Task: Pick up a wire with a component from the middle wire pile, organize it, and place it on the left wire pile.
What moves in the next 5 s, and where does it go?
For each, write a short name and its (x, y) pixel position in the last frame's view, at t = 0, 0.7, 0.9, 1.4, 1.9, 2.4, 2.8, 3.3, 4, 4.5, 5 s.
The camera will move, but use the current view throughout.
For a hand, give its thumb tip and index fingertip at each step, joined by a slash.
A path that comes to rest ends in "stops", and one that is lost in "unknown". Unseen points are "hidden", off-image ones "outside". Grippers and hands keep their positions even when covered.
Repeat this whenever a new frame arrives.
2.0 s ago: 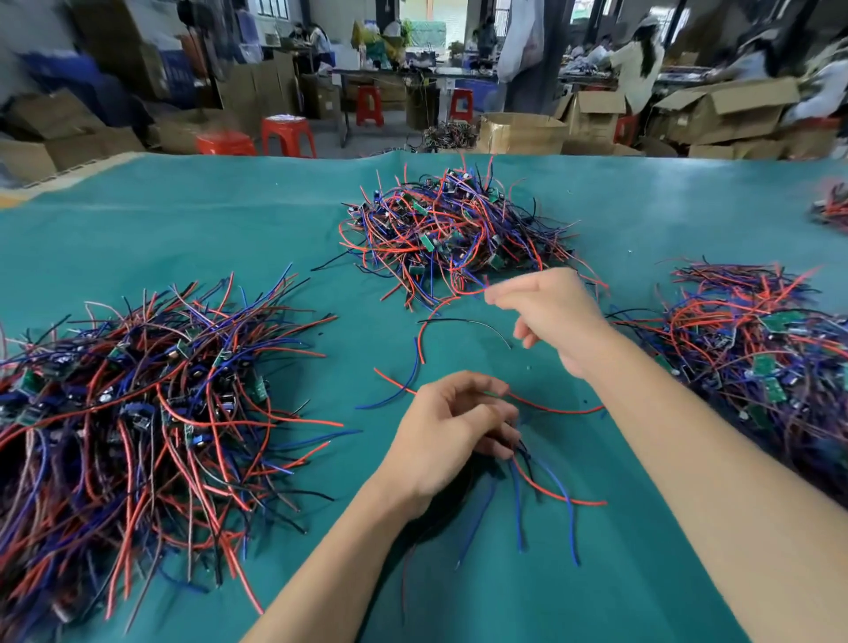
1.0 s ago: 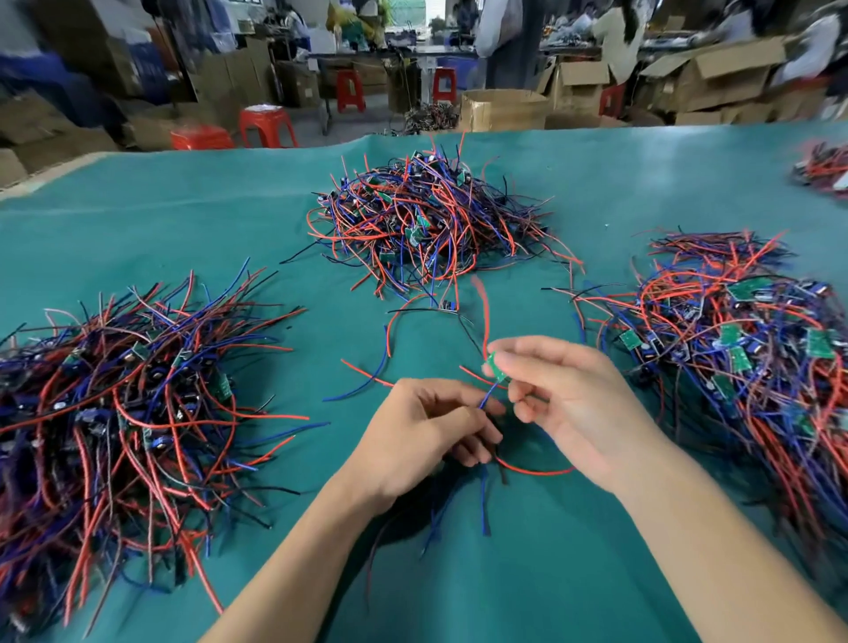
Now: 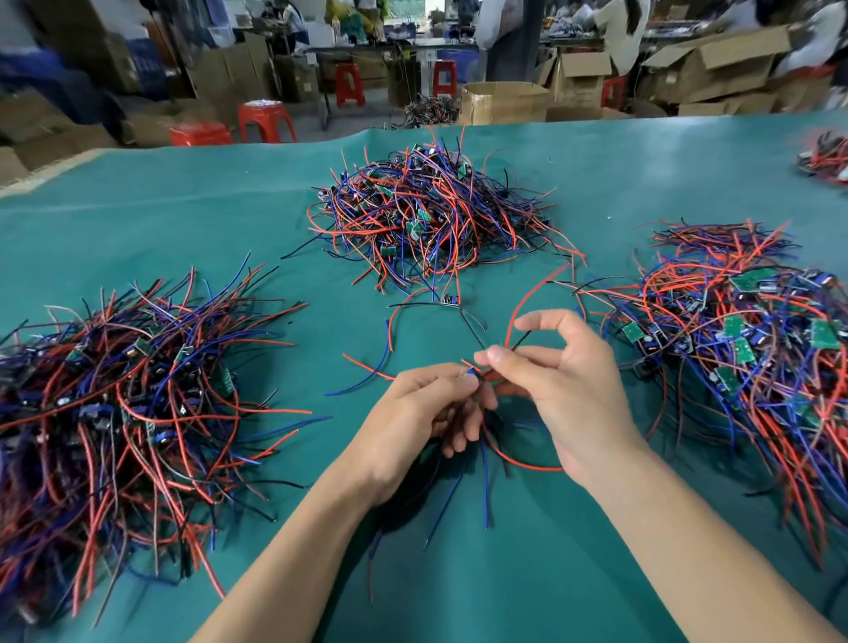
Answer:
small circuit board with colored wires: (473, 375) (458, 359) (453, 361) (588, 312) hidden hidden hidden hidden hidden hidden hidden
small circuit board with colored wires: (449, 300) (449, 300) (449, 300) (449, 300) (449, 300) (450, 306) (458, 349) (441, 340) (370, 339) (446, 355) (470, 377)
left hand: (474, 382)/(495, 408) (464, 364)/(484, 387) (468, 379)/(482, 392) (481, 399)/(500, 417) (478, 402)/(495, 404) (460, 387)/(467, 370) (448, 348)/(471, 363) (436, 337)/(444, 346) (369, 338)/(392, 345) (443, 352)/(459, 360) (468, 363)/(431, 391)
right hand: (491, 353)/(517, 331) (658, 300)/(671, 300) (460, 349)/(462, 378) (598, 285)/(602, 296) (686, 223)/(692, 247) (463, 313)/(457, 304) (460, 365)/(475, 341) (485, 351)/(482, 330) (412, 581)/(412, 536) (470, 362)/(460, 357) (471, 365)/(455, 364)

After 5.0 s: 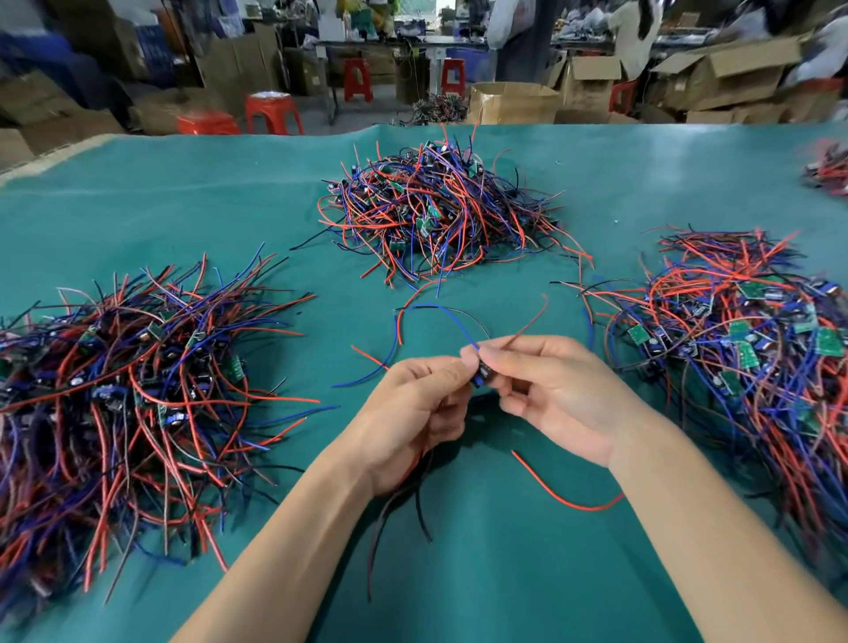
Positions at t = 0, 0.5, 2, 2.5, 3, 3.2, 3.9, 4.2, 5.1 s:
small circuit board with colored wires: (480, 371) (484, 373) (541, 325) (604, 264) (139, 366) stops
small circuit board with colored wires: hidden hidden hidden hidden hidden hidden (462, 366) (460, 361) (452, 334)
left hand: (478, 357)/(441, 384) (488, 364)/(501, 399) (496, 395)/(508, 422) (478, 397)/(497, 414) (469, 390)/(479, 383) (484, 395)/(495, 404) (459, 347)/(481, 363) (476, 370)/(475, 353) (457, 343)/(472, 354)
right hand: (482, 360)/(464, 358) (503, 340)/(510, 342) (532, 303)/(528, 323) (607, 238)/(594, 256) (269, 254)/(304, 275) (420, 294)/(419, 288) (479, 412)/(471, 406) (472, 315)/(475, 320) (496, 355)/(477, 359)

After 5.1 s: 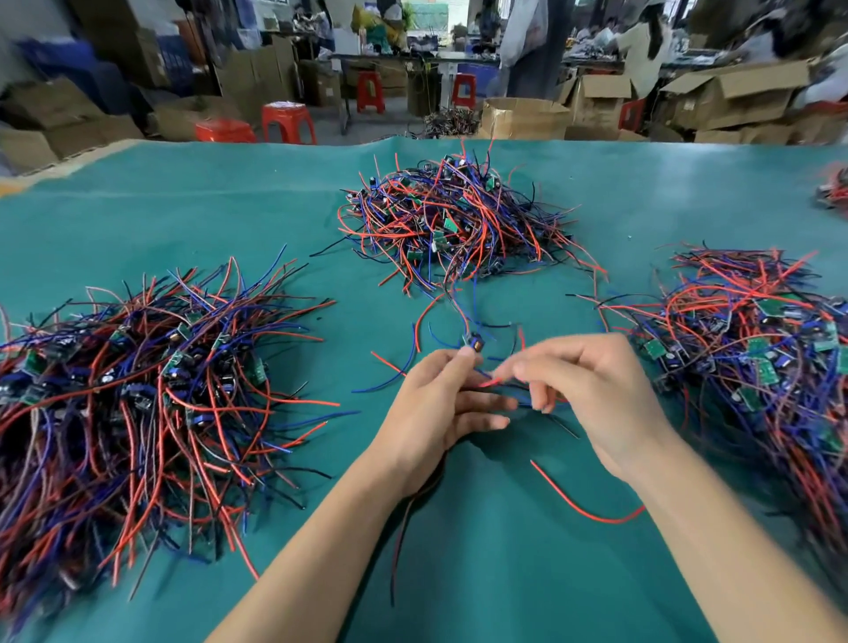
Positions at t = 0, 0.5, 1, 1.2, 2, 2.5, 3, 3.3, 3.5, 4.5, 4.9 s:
small circuit board with colored wires: (473, 343) (511, 364) (516, 372) (502, 373) (521, 403) (507, 381) (532, 347) (613, 319) (658, 303) (216, 343) (216, 343)
left hand: (477, 352)/(491, 364) (505, 384)/(512, 398) (524, 381)/(520, 413) (514, 375)/(515, 413) (526, 403)/(520, 443) (502, 395)/(512, 409) (508, 389)/(528, 414) (508, 404)/(521, 428) (507, 415)/(521, 438) (499, 409)/(520, 414) (480, 370)/(496, 372)
right hand: (519, 365)/(499, 369) (517, 353)/(504, 367) (521, 362)/(505, 358) (503, 368)/(495, 372) (614, 321)/(607, 320) (539, 332)/(532, 357) (523, 359)/(524, 359) (615, 310)/(616, 316) (663, 289)/(658, 295) (448, 302)/(450, 307) (521, 341)/(513, 347)

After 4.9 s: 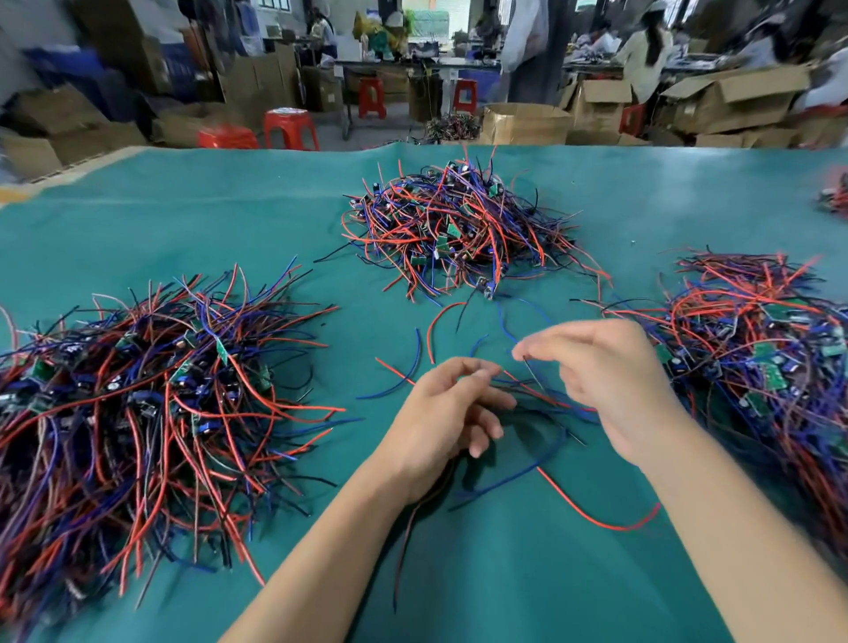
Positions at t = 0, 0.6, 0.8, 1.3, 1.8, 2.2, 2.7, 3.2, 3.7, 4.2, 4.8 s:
small circuit board with colored wires: hidden hidden hidden (490, 370) (493, 377) (491, 392) (508, 389) (520, 400) (531, 409) (512, 390) (548, 366)
left hand: (486, 377)/(501, 378) (488, 386)/(495, 364) (478, 376)/(486, 366) (484, 365)/(493, 371) (490, 381)/(501, 376) (484, 382)/(493, 388) (520, 401)/(530, 402) (519, 406)/(523, 410) (525, 414)/(529, 419) (512, 397)/(522, 391) (511, 395)/(525, 411)
right hand: (527, 347)/(518, 353) (452, 333)/(443, 316) (480, 299)/(475, 305) (515, 450)/(505, 482) (513, 371)/(510, 377) (502, 378)/(490, 371) (504, 376)/(522, 372) (531, 362)/(575, 357) (635, 325)/(675, 322) (500, 372)/(489, 367) (551, 347)/(544, 351)

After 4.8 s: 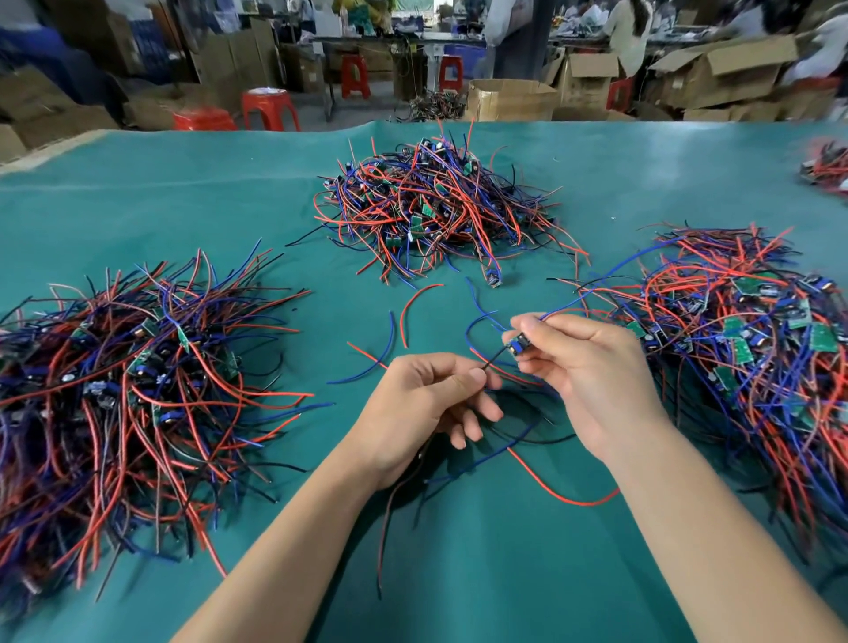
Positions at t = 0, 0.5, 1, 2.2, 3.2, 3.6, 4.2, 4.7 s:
small circuit board with colored wires: (518, 345) (725, 261) hidden (714, 309) stops
small circuit board with colored wires: (493, 276) (493, 276) (493, 276) (472, 364) (475, 364) (477, 367) (461, 354) (456, 342)
left hand: (481, 374)/(495, 390) (479, 376)/(492, 391) (476, 384)/(490, 384) (444, 333)/(481, 339) (456, 343)/(463, 368) (471, 372)/(482, 356) (462, 367)/(473, 336) (455, 355)/(461, 331)
right hand: (521, 325)/(514, 329) (720, 222)/(713, 230) (503, 275)/(506, 265) (467, 372)/(464, 349) (493, 340)/(487, 328) (485, 346)/(497, 312) (487, 363)/(488, 350) (482, 366)/(473, 339)

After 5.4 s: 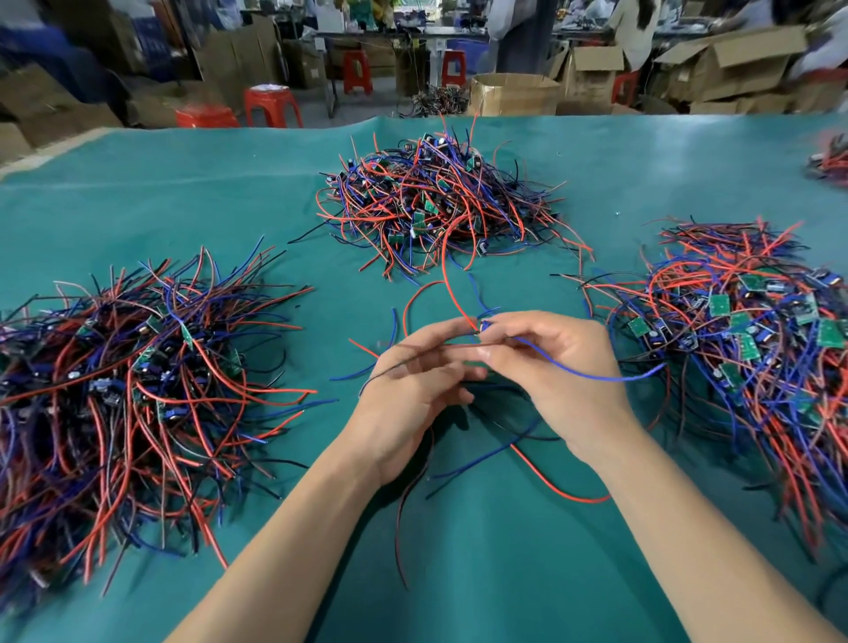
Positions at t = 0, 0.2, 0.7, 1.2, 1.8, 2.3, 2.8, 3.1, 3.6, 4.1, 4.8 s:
small circuit board with colored wires: (485, 327) (504, 315) (483, 351) (498, 356) (496, 366) (494, 364) (494, 364) (495, 374) (469, 339) (492, 329) (796, 296)
left hand: (468, 376)/(477, 330) (446, 332)/(473, 328) (485, 354)/(492, 355) (487, 378)/(497, 373) (485, 370)/(478, 389) (478, 370)/(485, 384) (494, 365)/(485, 391) (484, 374)/(485, 395) (457, 336)/(470, 364) (475, 360)/(490, 386) (480, 385)/(498, 394)
right hand: (482, 357)/(483, 343) (509, 325)/(515, 312) (489, 346)/(493, 340) (502, 319)/(485, 315) (488, 342)/(485, 355) (496, 348)/(498, 329) (497, 354)/(499, 310) (533, 336)/(545, 301) (652, 278)/(649, 284) (479, 340)/(479, 337) (807, 226)/outside

